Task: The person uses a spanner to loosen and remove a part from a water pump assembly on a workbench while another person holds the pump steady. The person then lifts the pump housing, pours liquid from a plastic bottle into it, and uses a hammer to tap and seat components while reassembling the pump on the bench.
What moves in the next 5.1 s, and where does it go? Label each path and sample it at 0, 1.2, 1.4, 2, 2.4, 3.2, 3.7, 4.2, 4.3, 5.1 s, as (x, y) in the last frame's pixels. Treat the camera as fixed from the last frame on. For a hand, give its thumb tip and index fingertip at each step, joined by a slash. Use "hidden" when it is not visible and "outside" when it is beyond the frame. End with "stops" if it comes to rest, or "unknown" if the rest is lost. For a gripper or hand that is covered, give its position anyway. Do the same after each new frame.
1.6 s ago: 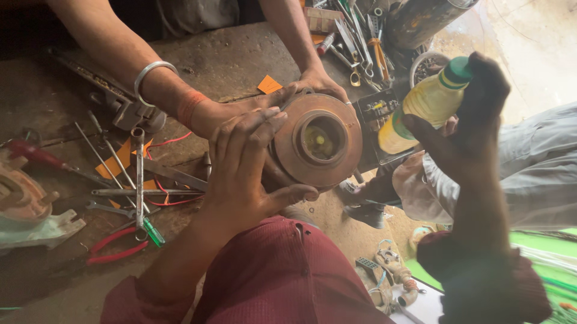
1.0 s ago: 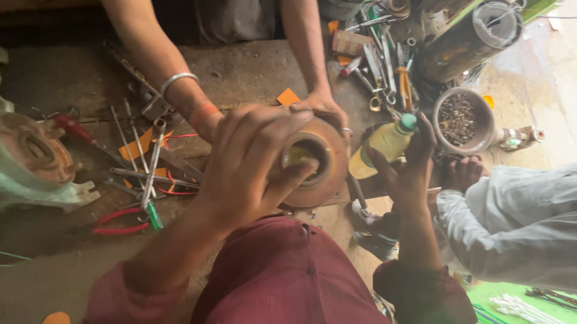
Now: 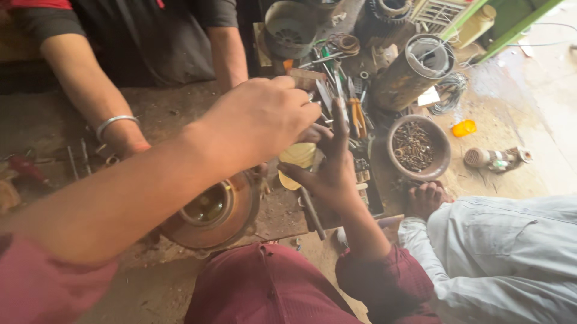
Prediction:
plastic oil bottle with green cap: (298, 160) (295, 113) stops
metal hammer: (310, 209) (310, 209) (310, 209) hidden hidden (325, 186) (298, 159) (322, 167) (387, 185) (357, 160)
pump rotor assembly with rusty impeller: (207, 209) (207, 209) (207, 209) (207, 209) (207, 209) (230, 187) (227, 191) (223, 186) stops
left hand: (300, 132)/(303, 117) (125, 263)/(110, 251) (128, 251)/(119, 244) (137, 232)/(131, 222) (130, 242)/(123, 211) (226, 243)/(201, 142) (226, 242)/(197, 144) (220, 240)/(191, 142) stops
right hand: (284, 169)/(342, 102) (344, 122)/(357, 101) (316, 176)/(321, 162) (316, 214)/(320, 202) (311, 224)/(311, 221) (310, 269)/(329, 229) (308, 249)/(310, 208) (307, 261)/(322, 216) (323, 286)/(345, 237) (346, 257)/(356, 212)

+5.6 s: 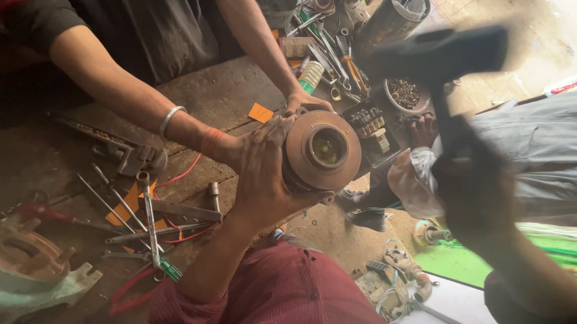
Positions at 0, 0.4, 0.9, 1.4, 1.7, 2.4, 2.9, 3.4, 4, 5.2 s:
metal hammer: (438, 81) (535, 112) (375, 154) (399, 116) (354, 121) (417, 111) (362, 123) (382, 118) (402, 143) (367, 116)
left hand: (331, 198)/(286, 116) (330, 194)/(286, 114) (329, 196)/(285, 119) (331, 197)/(287, 121) (329, 195)/(287, 119) (327, 193)/(286, 120) (326, 192)/(288, 121) (325, 193)/(289, 124) (324, 191)/(292, 125) (326, 187)/(303, 132)
right hand: (435, 166)/(438, 140) (445, 206)/(438, 172) (439, 203)/(424, 178) (451, 183)/(443, 154) (405, 179)/(402, 149) (427, 182)/(418, 168) (427, 173)/(422, 153) (437, 193)/(424, 156) (449, 205)/(442, 187) (419, 175)/(411, 146)

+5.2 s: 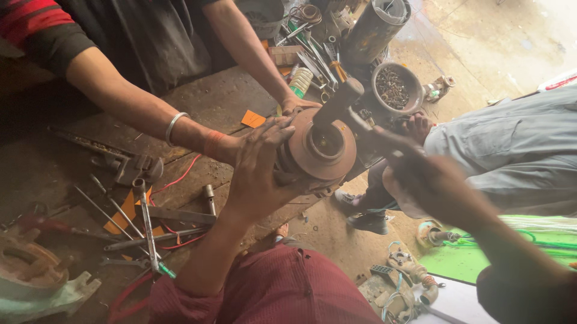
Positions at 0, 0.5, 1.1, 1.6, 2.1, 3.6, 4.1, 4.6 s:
metal hammer: (350, 112) (378, 111) (475, 123) (370, 131) (341, 119) (448, 79) (362, 138) (350, 151)
pump rotor assembly with rusty impeller: (319, 146) (330, 144) (319, 155) (310, 156) stops
left hand: (315, 181)/(288, 128) (342, 189)/(308, 106) (327, 202)/(291, 112) (318, 202)/(282, 118) stops
right hand: (403, 165)/(393, 138) (435, 189)/(429, 155) (459, 207)/(455, 173) (423, 181)/(414, 164) (393, 182)/(381, 141) (422, 156)/(417, 121) (419, 190)/(411, 152) (402, 209)/(390, 166)

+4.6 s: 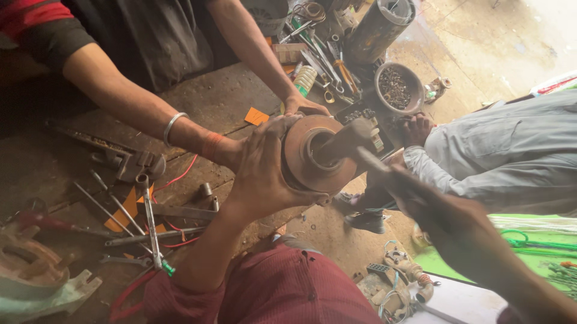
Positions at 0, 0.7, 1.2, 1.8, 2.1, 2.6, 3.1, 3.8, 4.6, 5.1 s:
metal hammer: (359, 151) (353, 166) (349, 123) (489, 130) (404, 147) (496, 80) (380, 119) (331, 142) (327, 154) (326, 155)
pump rotor assembly with rusty impeller: (316, 157) (319, 155) (319, 154) (318, 155) (318, 154) (317, 157) (314, 156) (309, 159) (293, 150) (306, 146)
left hand: (323, 201)/(288, 115) (325, 200)/(289, 116) (325, 200)/(289, 115) (322, 202)/(288, 115) (322, 200)/(287, 114) (321, 203)/(286, 117) (321, 203)/(286, 120) (259, 212)/(257, 211) (257, 197)/(264, 189) (270, 175)/(270, 173)
right hand: (410, 210)/(399, 167) (417, 219)/(406, 188) (402, 182)/(393, 147) (442, 209)/(432, 178) (446, 211)/(440, 179) (459, 181)/(459, 144) (403, 174)/(406, 150) (339, 176)/(343, 157) (341, 190)/(343, 170) (342, 192)/(343, 171)

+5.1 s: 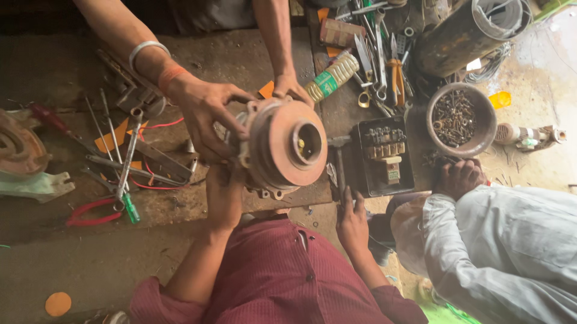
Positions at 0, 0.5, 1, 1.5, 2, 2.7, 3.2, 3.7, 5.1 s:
metal hammer: (340, 162) (341, 161) (346, 164) (348, 167) (349, 166) (346, 168) (338, 159) (330, 180) (314, 178)
pump rotor assembly with rusty impeller: (279, 147) (248, 139) (252, 140) (261, 141) (272, 146) (266, 147) (265, 145) (262, 145) (256, 141)
left hand: (241, 161)/(245, 158) (260, 144)/(256, 143) (272, 144)/(268, 133) (255, 140)/(246, 128) (270, 122)/(260, 129) (268, 136)/(265, 136) (260, 137)/(260, 130) (255, 151)/(248, 127) (248, 132)/(251, 124)
right hand: (339, 208)/(349, 187) (342, 210)/(351, 188) (345, 213)/(353, 193) (346, 218)/(356, 197) (347, 217)/(356, 200) (344, 214)/(355, 203) (329, 190)/(336, 183) (328, 207)/(316, 198) (306, 205)/(298, 208)

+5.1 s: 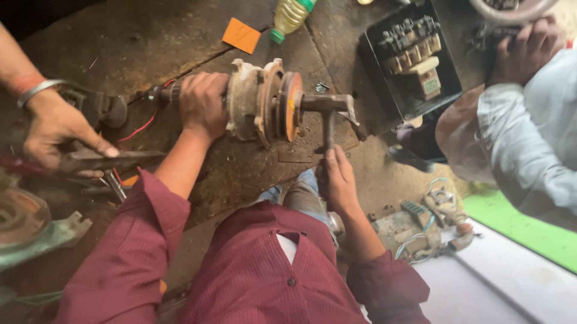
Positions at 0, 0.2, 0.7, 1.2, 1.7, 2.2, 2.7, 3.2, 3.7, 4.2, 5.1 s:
metal hammer: (328, 117) (349, 98) (344, 53) (355, 74) (373, 88) (372, 89) (377, 69) outside outside (504, 53) (407, 35)
pump rotor assembly with rusty impeller: (242, 102) (245, 99) (217, 96) stops
flat steel chisel bar: (113, 159) (113, 159) (106, 146) (126, 90) (221, 52) (279, 54) (262, 57) (284, 84) (270, 58) (266, 59) (248, 76)
left hand: (229, 92)/(229, 81) (224, 103)/(219, 77) (144, 131)/(133, 133) (201, 99)/(205, 28) (262, 64)/(273, 4) (318, 67)/(308, 13) (312, 73)/(283, 13) (321, 93)/(313, 35) (311, 79)/(295, 13) (310, 78)/(291, 15) (292, 88)/(289, 35)
right hand: (328, 152)/(321, 156) (348, 133)/(358, 119) (352, 93)/(363, 73) (362, 104)/(365, 79) (366, 103)/(368, 82) (366, 102)/(368, 79) (383, 91)/(382, 63) (462, 127)/(462, 93) (436, 151)/(445, 109) (429, 156)/(448, 106) (397, 148)/(434, 92)

